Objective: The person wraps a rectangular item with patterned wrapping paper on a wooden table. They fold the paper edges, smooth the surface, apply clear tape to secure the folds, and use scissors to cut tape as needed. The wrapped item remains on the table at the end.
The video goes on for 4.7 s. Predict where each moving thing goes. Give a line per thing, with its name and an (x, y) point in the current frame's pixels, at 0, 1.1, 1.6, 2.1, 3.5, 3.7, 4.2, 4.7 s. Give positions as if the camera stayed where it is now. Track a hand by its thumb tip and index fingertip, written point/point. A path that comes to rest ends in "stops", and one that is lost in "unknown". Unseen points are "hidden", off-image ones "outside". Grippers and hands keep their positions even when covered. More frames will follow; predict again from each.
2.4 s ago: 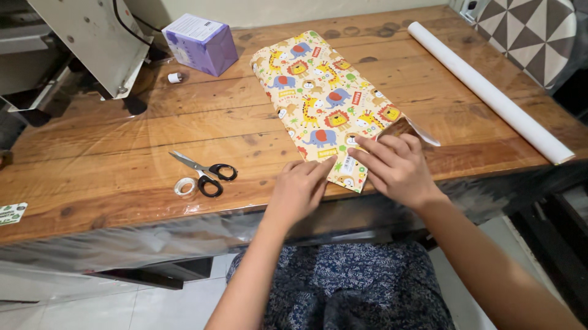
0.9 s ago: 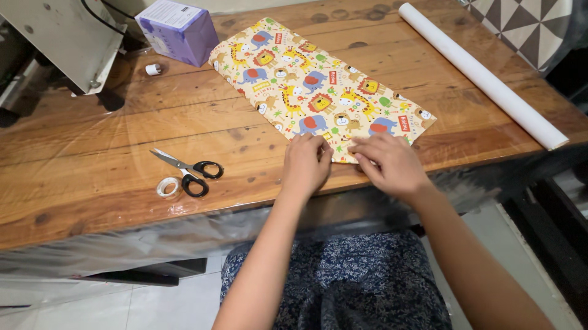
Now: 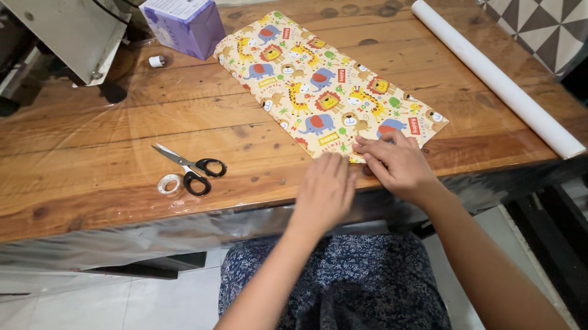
animal-print wrapping paper: (317, 93) (322, 93) (324, 95) (331, 98) (329, 92) (330, 93) (329, 89) (334, 90)
left hand: (356, 174)/(344, 156) (367, 193)/(359, 161) (309, 162)/(298, 137) (352, 206)/(343, 161) (341, 170)/(345, 152) (340, 169)/(345, 151) (336, 169)/(344, 144) (342, 183)/(343, 147)
right hand: (366, 160)/(356, 148) (420, 165)/(409, 152) (379, 203)/(374, 168) (385, 187)/(371, 168) (359, 153)/(364, 148) (358, 153)/(365, 148) (346, 186)/(340, 167) (375, 176)/(373, 161)

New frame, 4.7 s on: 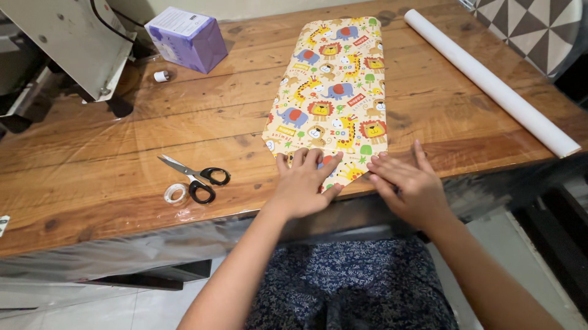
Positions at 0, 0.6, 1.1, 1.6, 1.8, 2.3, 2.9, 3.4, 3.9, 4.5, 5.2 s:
animal-print wrapping paper: (332, 98) (334, 100) (325, 104) (319, 113) (319, 130) (328, 134) (334, 132) (351, 125) (353, 120) (352, 113) (353, 110)
left hand: (342, 187)/(342, 152) (335, 191)/(332, 143) (314, 194)/(319, 167) (371, 200)/(375, 176) (329, 180)/(315, 151) (301, 204)/(301, 169) (306, 199)/(310, 164) (302, 177)/(313, 152) (296, 163)/(308, 142) (303, 157)/(307, 149) (289, 130)/(280, 130)
right hand: (373, 179)/(372, 165) (346, 205)/(341, 184) (394, 167)/(399, 162) (396, 192)/(398, 167) (408, 198)/(414, 169) (416, 183)/(432, 170) (426, 179)/(423, 157) (449, 156)/(444, 150) (451, 159)/(444, 147) (444, 153)/(441, 147) (442, 132)/(452, 135)

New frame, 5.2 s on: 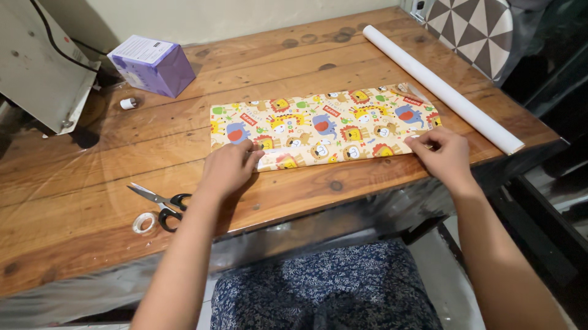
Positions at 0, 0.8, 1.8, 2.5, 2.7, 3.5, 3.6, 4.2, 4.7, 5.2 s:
animal-print wrapping paper: (322, 127) (324, 131) (314, 137) (312, 136) (312, 139) stops
left hand: (261, 152)/(253, 153) (229, 167)/(228, 171) (220, 173)/(212, 178) (288, 180)/(288, 170) (343, 196)/(328, 166) (348, 200)/(336, 167) (348, 201)/(336, 168) (349, 202)/(333, 169) (351, 203)/(327, 170) (288, 197)/(281, 172)
right hand: (409, 142)/(419, 144) (418, 141)/(424, 142) (404, 141)/(414, 142) (402, 145)/(415, 148) (403, 145)/(417, 148) (402, 143)/(415, 146) (405, 139)/(413, 141) (381, 174)/(371, 158) (388, 172)/(396, 157) (333, 192)/(336, 174)

